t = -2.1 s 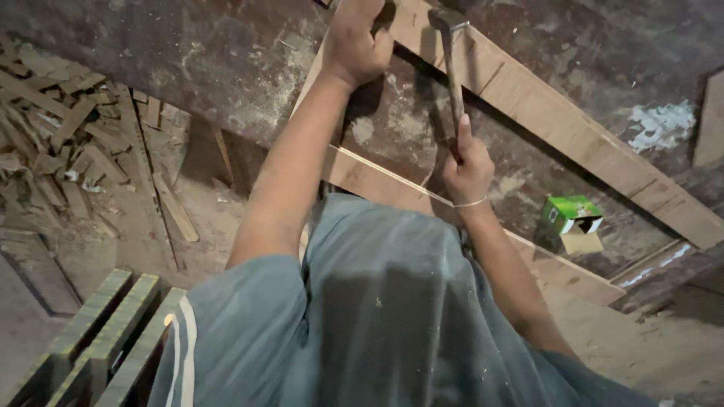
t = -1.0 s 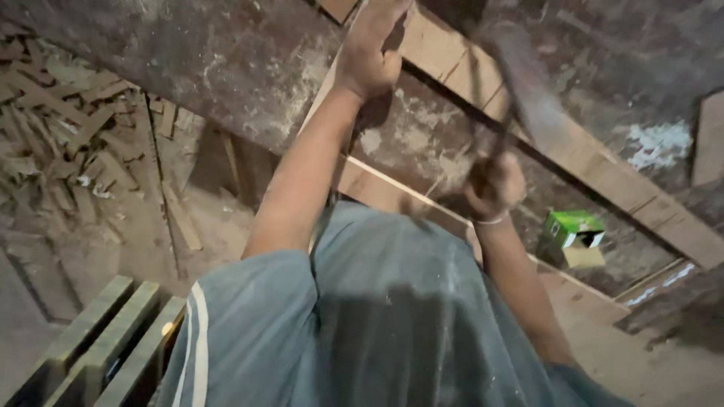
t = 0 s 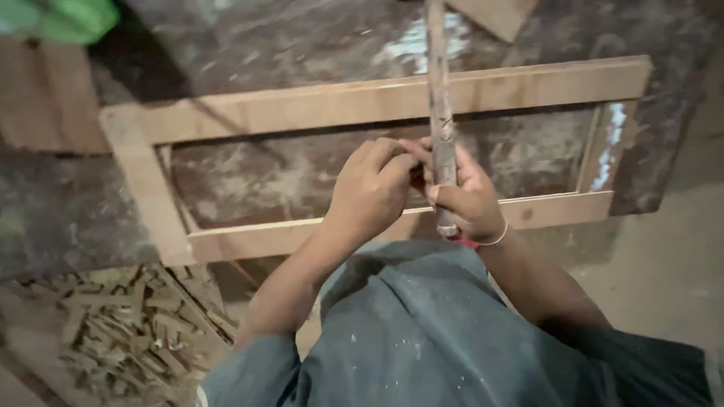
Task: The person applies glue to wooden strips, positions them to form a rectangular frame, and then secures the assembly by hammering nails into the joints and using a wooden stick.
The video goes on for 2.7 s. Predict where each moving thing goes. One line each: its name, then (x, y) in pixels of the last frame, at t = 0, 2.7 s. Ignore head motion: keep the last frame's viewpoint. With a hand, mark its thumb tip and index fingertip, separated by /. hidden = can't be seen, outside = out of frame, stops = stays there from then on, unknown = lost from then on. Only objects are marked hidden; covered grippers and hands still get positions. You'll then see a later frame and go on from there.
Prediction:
wooden-handled hammer: (440, 102) (665, 102)
right hand: (434, 189)/(426, 137) (645, 141)/(688, 112)

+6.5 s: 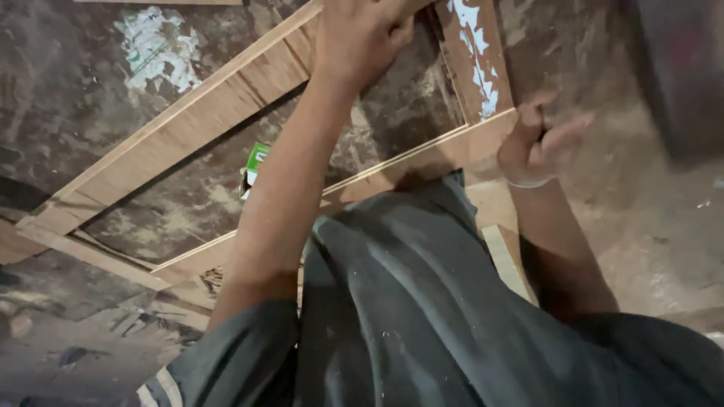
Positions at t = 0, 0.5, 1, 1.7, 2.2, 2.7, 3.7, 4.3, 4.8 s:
wooden-handled hammer: hidden (504, 25) (527, 44) (297, 145) (175, 137) (170, 160) (106, 196) (99, 192) (107, 191)
small green cardboard nail box: (256, 168) (256, 168) (256, 168) (256, 168) (218, 180) (111, 200) stops
left hand: (401, 20)/outside (411, 24)/(403, 6) (404, 35)/(403, 13) (255, 210)/(246, 205) (121, 207)/(112, 200) (77, 170)/(68, 171) unknown
right hand: (526, 90)/(527, 79) (503, 84)/(514, 50) (491, 95)/(501, 79) (306, 207)/(297, 166) (208, 175)/(205, 156) (186, 184)/(167, 153) (154, 217)/(96, 206) (151, 216)/(91, 208) (155, 219)/(101, 210)

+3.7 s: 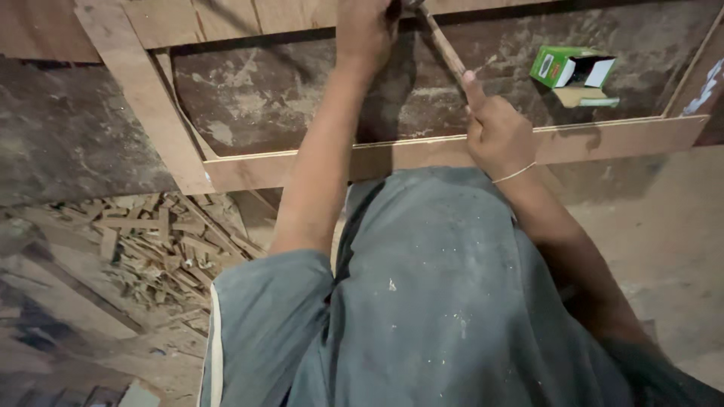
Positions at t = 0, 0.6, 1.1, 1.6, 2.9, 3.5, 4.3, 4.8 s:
wooden-handled hammer: (455, 63) (455, 56) (459, 59) (460, 79) (475, 102) (478, 65) (480, 63) (510, 72)
right hand: (476, 112)/(470, 70) (478, 109)/(475, 70) (476, 114)/(477, 78) (482, 129)/(476, 106) (510, 129)/(497, 108) (532, 94)/(506, 86) (485, 119)/(484, 89) (498, 130)/(517, 96)

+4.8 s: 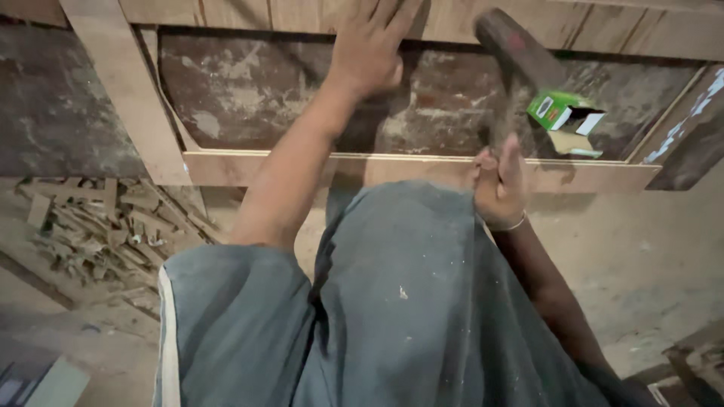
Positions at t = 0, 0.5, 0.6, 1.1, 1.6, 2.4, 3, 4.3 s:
wooden-handled hammer: (506, 107) (494, 88) (489, 76) (481, 83) (483, 80) (485, 76) (478, 66) (477, 54)
left hand: (391, 49)/outside (424, 60)/(444, 8) (500, 103)/(513, 84) (571, 115)/(575, 102) (581, 106)/(593, 88) (438, 1)/outside unknown
right hand: (486, 157)/(512, 130) (476, 134)/(498, 103) (466, 129)/(489, 99) (457, 128)/(477, 101) (458, 127)/(476, 102) (486, 135)/(508, 97) (480, 128)/(499, 92) (480, 125)/(491, 89)

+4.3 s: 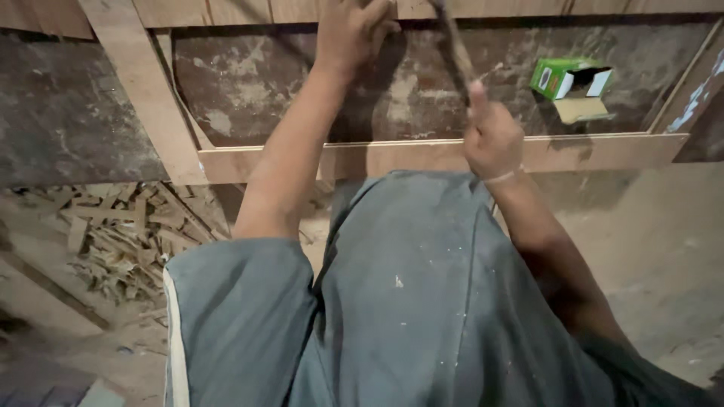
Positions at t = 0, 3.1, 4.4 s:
wooden-handled hammer: (462, 59) (434, 66) (434, 132)
left hand: (392, 30)/(388, 16) (346, 13)/outside (413, 180)/(410, 152)
right hand: (474, 126)/(476, 90) (460, 127)/(457, 92) outside

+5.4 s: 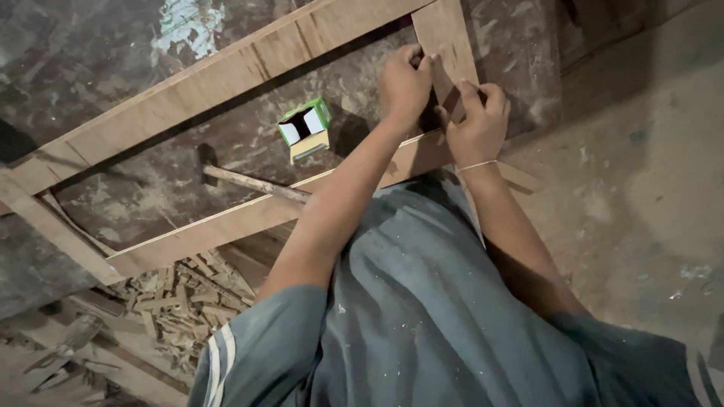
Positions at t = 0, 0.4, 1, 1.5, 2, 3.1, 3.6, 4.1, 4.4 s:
wooden-handled hammer: (251, 182) (251, 182) (251, 182) (251, 182) (251, 182) (269, 172) (246, 166) (569, 93) (551, 167)
short plywood piece: (448, 50) (447, 65) (439, 72) (446, 69) (457, 33) (484, 35) stops
left hand: (430, 57)/(423, 50) (428, 55)/(420, 51) (446, 103)/(430, 105) (433, 112)/(424, 103) (315, 119)/(321, 110) (240, 122)/(239, 123) (240, 185)/(266, 184) (425, 65)/(420, 58) (515, 90)/(522, 81)
right hand: (443, 112)/(462, 81) (457, 110)/(471, 86) (473, 117)/(480, 108) (476, 113)/(490, 97) (436, 77)/(449, 65) (325, 202)/(309, 184) (240, 212)/(251, 218) (528, 176)/(518, 153) (528, 189)/(522, 195)

